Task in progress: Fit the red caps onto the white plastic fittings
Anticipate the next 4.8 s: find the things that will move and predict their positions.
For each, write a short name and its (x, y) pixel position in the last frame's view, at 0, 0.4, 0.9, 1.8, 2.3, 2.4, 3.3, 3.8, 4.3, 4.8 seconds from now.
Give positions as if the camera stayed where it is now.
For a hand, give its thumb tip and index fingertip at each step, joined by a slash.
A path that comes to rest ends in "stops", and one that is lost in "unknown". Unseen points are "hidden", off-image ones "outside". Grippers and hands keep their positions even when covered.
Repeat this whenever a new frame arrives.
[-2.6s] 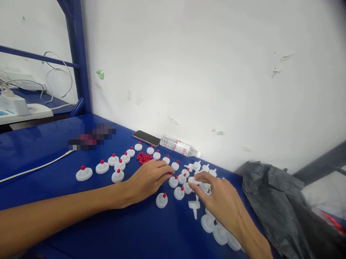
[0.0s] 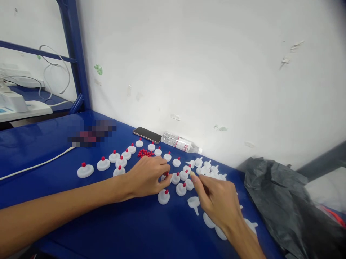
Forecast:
white plastic fitting: (194, 203) (193, 203) (189, 194) (190, 176) (188, 178) (188, 178) (184, 183) (188, 182) (182, 189) (187, 182)
left hand: (170, 174)/(163, 179) (162, 163)/(161, 166) (155, 163)/(153, 164) (179, 187)/(180, 184) (178, 190)/(180, 186) (177, 190)/(180, 187) (178, 183)/(181, 183) (179, 195)/(188, 171) (183, 204)/(193, 181) (169, 173)/(180, 168)
right hand: (193, 177)/(202, 197) (180, 199)/(194, 200) (182, 191)/(192, 200) (188, 177)/(193, 179) (183, 178)/(191, 179) (182, 178)/(191, 180) (174, 186)/(175, 173) (180, 191)/(177, 177) (180, 199)/(174, 181) (183, 182)/(182, 179)

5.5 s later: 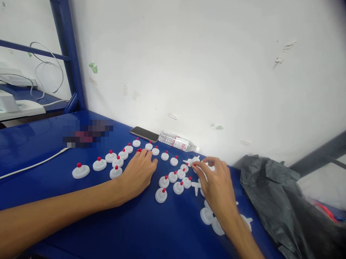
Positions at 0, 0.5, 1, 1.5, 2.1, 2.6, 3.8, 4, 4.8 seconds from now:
white plastic fitting: (196, 186) (196, 186) (201, 185) (196, 174) (183, 176) (182, 176) (178, 174) (180, 177) (181, 179)
left hand: (150, 165)/(151, 168) (143, 169)/(154, 168) (151, 170)/(163, 173) (166, 175)/(180, 173) (168, 178)/(181, 178) (169, 178)/(184, 174) (177, 190)/(186, 166) (178, 191)/(188, 176) (178, 190)/(186, 168)
right hand: (197, 168)/(195, 164) (195, 171)/(193, 170) (195, 181)/(198, 185) (190, 171)/(197, 181) (181, 180)/(180, 171) (183, 178)/(181, 171) (167, 195)/(169, 187) (169, 192)/(168, 190) (169, 193)/(173, 175)

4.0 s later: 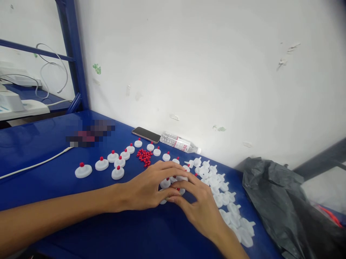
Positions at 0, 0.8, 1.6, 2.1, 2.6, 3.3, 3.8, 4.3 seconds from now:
white plastic fitting: hidden hidden (191, 162) (194, 162) (198, 165) (180, 175) stops
small red cap: hidden hidden hidden (148, 163) (156, 165) (169, 168) stops
left hand: (179, 192)/(189, 177) (179, 191)/(188, 170) (163, 158)/(164, 163) (145, 165)/(148, 166) (152, 160)/(152, 163) (166, 170)/(167, 168) (167, 170)/(167, 169) (169, 172)/(168, 171)
right hand: (170, 193)/(170, 191) (170, 194)/(174, 176) (196, 164)/(189, 158) (191, 162)/(187, 161) (198, 168)/(193, 159) (181, 181)/(175, 167) stops

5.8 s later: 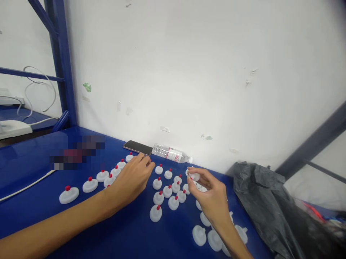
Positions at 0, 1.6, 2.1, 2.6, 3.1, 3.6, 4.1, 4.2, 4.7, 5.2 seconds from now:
white plastic fitting: hidden hidden (195, 181) (196, 178) (173, 191) (172, 191) (172, 185) (171, 186) (168, 190) (175, 191)
right hand: (188, 179)/(189, 173) (192, 179)/(188, 183) (196, 183)/(195, 177) (198, 180)/(194, 175) (184, 193)/(169, 197) (180, 194)/(172, 206) (180, 191)/(173, 178) (175, 194)/(170, 178) (167, 205)/(166, 182) (172, 202)/(170, 186)

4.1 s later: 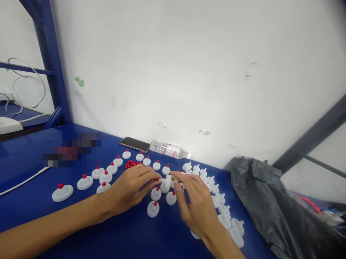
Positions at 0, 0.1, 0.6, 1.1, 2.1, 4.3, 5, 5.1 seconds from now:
white plastic fitting: (168, 181) (168, 182) (165, 186) (172, 187) (165, 211) stops
left hand: (157, 181)/(161, 180) (157, 181)/(161, 180) (158, 195)/(166, 199) (157, 192)/(169, 190) (141, 175)/(141, 179) (148, 181)/(162, 181) (154, 190)/(167, 188) (154, 192)/(168, 188)
right hand: (177, 186)/(169, 174) (171, 190)/(166, 174) (163, 201)/(162, 178) (169, 198)/(166, 182) (168, 203)/(167, 206) unknown

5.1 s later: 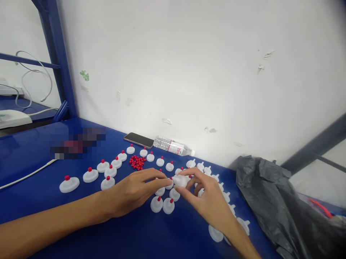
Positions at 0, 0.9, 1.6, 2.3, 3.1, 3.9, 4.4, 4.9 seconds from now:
white plastic fitting: (181, 181) (174, 186) (172, 189) (169, 170) (152, 171) stops
small red cap: hidden hidden (163, 189) (161, 170) (153, 166) (153, 166) (153, 166) hidden
white plastic fitting: hidden hidden hidden hidden hidden (195, 172) (189, 176) (186, 179)
left hand: (158, 188)/(173, 184) (154, 187)/(168, 190) (151, 192)/(164, 194) (156, 171)/(163, 170) (145, 167)/(143, 170) (143, 167)/(141, 172) (140, 168)/(140, 170) unknown
right hand: (177, 188)/(179, 177) (172, 193)/(167, 177) (168, 197)/(164, 181) (184, 179)/(181, 169) (192, 179)/(188, 170) (193, 174)/(190, 171) (188, 178)/(185, 173) (186, 181)/(181, 174)

